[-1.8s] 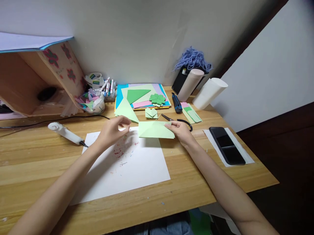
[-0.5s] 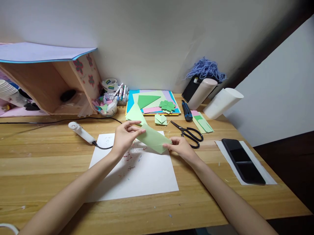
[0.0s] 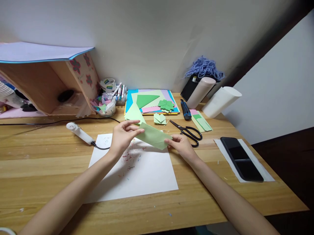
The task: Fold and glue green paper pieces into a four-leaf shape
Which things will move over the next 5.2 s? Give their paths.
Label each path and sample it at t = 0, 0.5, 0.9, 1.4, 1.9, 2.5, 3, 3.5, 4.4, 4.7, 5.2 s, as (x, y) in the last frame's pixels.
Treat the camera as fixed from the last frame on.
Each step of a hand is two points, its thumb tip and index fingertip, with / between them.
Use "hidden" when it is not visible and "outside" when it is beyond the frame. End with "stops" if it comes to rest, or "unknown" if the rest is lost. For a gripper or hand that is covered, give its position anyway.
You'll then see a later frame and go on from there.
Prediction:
light green folded paper rectangle: (152, 136) (155, 145) (147, 134) (136, 132) (140, 141) (139, 139) (131, 143) (127, 161) (150, 135) (160, 121) (132, 148)
left hand: (145, 130)/(139, 122) (152, 139)/(149, 129) (140, 129)/(133, 115) (131, 129)/(122, 108) (131, 129)/(124, 111) (132, 121)/(138, 129) (129, 121)/(126, 139) (134, 129)/(126, 142) (138, 132)/(128, 151) (127, 126)/(128, 139) (137, 128)/(138, 129)
right hand: (164, 140)/(167, 144) (160, 142)/(159, 138) (150, 126)/(151, 125) (143, 124)/(142, 123) (145, 122)/(143, 122) (148, 115)/(148, 117) (143, 118)/(144, 123) (138, 127)/(134, 126) (162, 104)/(160, 108) (178, 93)/(176, 97) (139, 126)/(138, 126)

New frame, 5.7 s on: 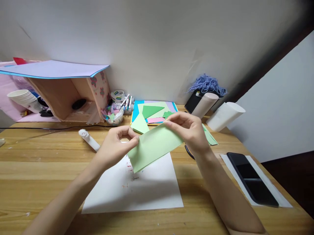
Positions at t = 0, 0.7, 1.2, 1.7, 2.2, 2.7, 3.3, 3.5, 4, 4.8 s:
light green folded paper rectangle: (155, 146) (141, 125) (137, 124) (157, 144) (158, 145) (151, 138) (146, 130) stops
black scissors: (189, 152) (189, 152) (189, 152) (189, 152) (189, 152) (189, 152) (192, 141) (170, 161) (164, 167) (163, 167)
left hand: (138, 138)/(135, 143) (138, 128)/(142, 127) (147, 136)/(145, 131) (149, 144)/(148, 140) (159, 150)/(156, 150) (158, 145)/(156, 145) (149, 136)/(148, 136) (149, 136)/(147, 135) (150, 137)/(147, 139) (150, 137)/(148, 140)
right hand: (166, 123)/(166, 124) (166, 123)/(168, 123) (149, 141)/(153, 144) (166, 149)/(164, 148) (169, 150)/(167, 147) (179, 148)/(179, 146) (182, 143)/(182, 148) (172, 155)/(159, 165) (163, 160)/(152, 172) (156, 164)/(154, 172)

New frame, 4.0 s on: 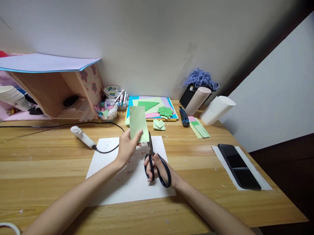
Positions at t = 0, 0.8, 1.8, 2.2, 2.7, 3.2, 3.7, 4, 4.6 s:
light green folded paper rectangle: (139, 124) (139, 125) (142, 129) (143, 129) (145, 132) (147, 134) (149, 135) (149, 135) (146, 132)
black scissors: (153, 159) (152, 159) (154, 155) (154, 155) (156, 155) (157, 154) (159, 154) (159, 154) (166, 147)
left hand: (142, 131)/(141, 134) (142, 132)/(141, 135) (147, 135)/(145, 138) (148, 136)/(145, 140) (150, 138)/(147, 142) (152, 140)/(149, 145) (153, 141)/(151, 145) (154, 141)/(152, 147) (149, 137)/(150, 143)
right hand: (156, 153)/(146, 165) (149, 157)/(148, 166) (152, 152)/(148, 162) (151, 152)/(148, 161) (152, 152)/(149, 160) (154, 151)/(147, 157) (155, 150)/(147, 155) (154, 151)/(149, 157) (168, 141)/(158, 152)

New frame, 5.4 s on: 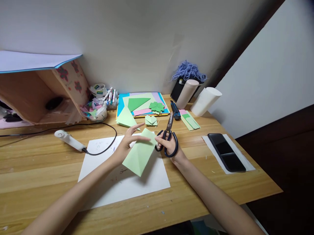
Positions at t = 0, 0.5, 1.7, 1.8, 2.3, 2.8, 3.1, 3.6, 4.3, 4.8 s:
light green folded paper rectangle: (140, 152) (135, 152) (120, 146) (120, 146) (120, 147) (121, 147) (122, 147) (122, 149) (123, 151) (124, 152)
black scissors: (168, 134) (166, 136) (150, 156) (150, 156) (149, 156) stops
left hand: (146, 147)/(150, 140) (143, 139)/(142, 143) (129, 129)/(125, 138) (129, 129)/(124, 138) (129, 129)/(123, 138) (131, 131)/(122, 139) (131, 131)/(122, 139) (133, 133)/(124, 142) (134, 135)/(124, 143) (136, 137)/(125, 144)
right hand: (156, 136)/(161, 139) (154, 137)/(157, 142) (151, 154)/(148, 166) (150, 155)/(148, 166) (149, 156)/(149, 164) (147, 156)/(149, 164) (146, 157)/(148, 164) (145, 157)/(148, 163) stops

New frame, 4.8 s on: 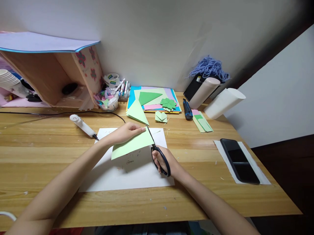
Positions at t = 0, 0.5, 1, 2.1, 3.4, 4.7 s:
light green folded paper rectangle: (133, 144) (140, 146) (152, 130) (137, 113) (137, 114) (142, 119)
black scissors: (156, 149) (169, 139) (171, 138) (159, 150) stops
left hand: (147, 130)/(135, 136) (151, 135)/(146, 139) (153, 139)/(153, 141) (144, 123)/(140, 124) (144, 123)/(139, 125) (148, 126)/(143, 129)
right hand: (153, 150)/(154, 158) (160, 139)/(160, 141) (165, 137)/(162, 142) (166, 148)/(152, 159) (157, 151)/(152, 156) (153, 149)/(152, 155)

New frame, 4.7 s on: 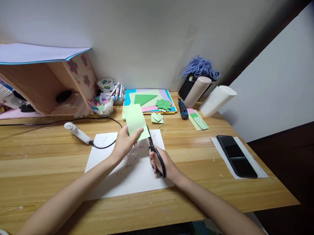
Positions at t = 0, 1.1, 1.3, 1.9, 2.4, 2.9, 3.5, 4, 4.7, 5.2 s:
light green folded paper rectangle: (136, 122) (140, 126) (141, 126) (141, 127) (153, 155) (150, 140) (153, 139) (156, 142) (153, 145) (151, 144)
black scissors: (154, 151) (154, 150) (154, 149) (161, 142) (186, 136) (188, 133) stops
left hand: (143, 129)/(138, 132) (147, 132)/(142, 135) (147, 132)/(143, 135) (146, 131)/(143, 135) (152, 156)/(153, 160) (148, 141)/(145, 139) (153, 151)/(152, 132) (152, 152)/(153, 135) (140, 135)/(142, 131) (144, 142)/(145, 137)
right hand: (150, 152)/(150, 158) (154, 149)/(149, 156) (153, 148)/(149, 156) (160, 142)/(157, 150) (186, 140)/(189, 138) (166, 135)/(163, 133) (162, 136)/(161, 139) (161, 137)/(164, 142) (163, 146)/(163, 128) (163, 156)/(156, 150)

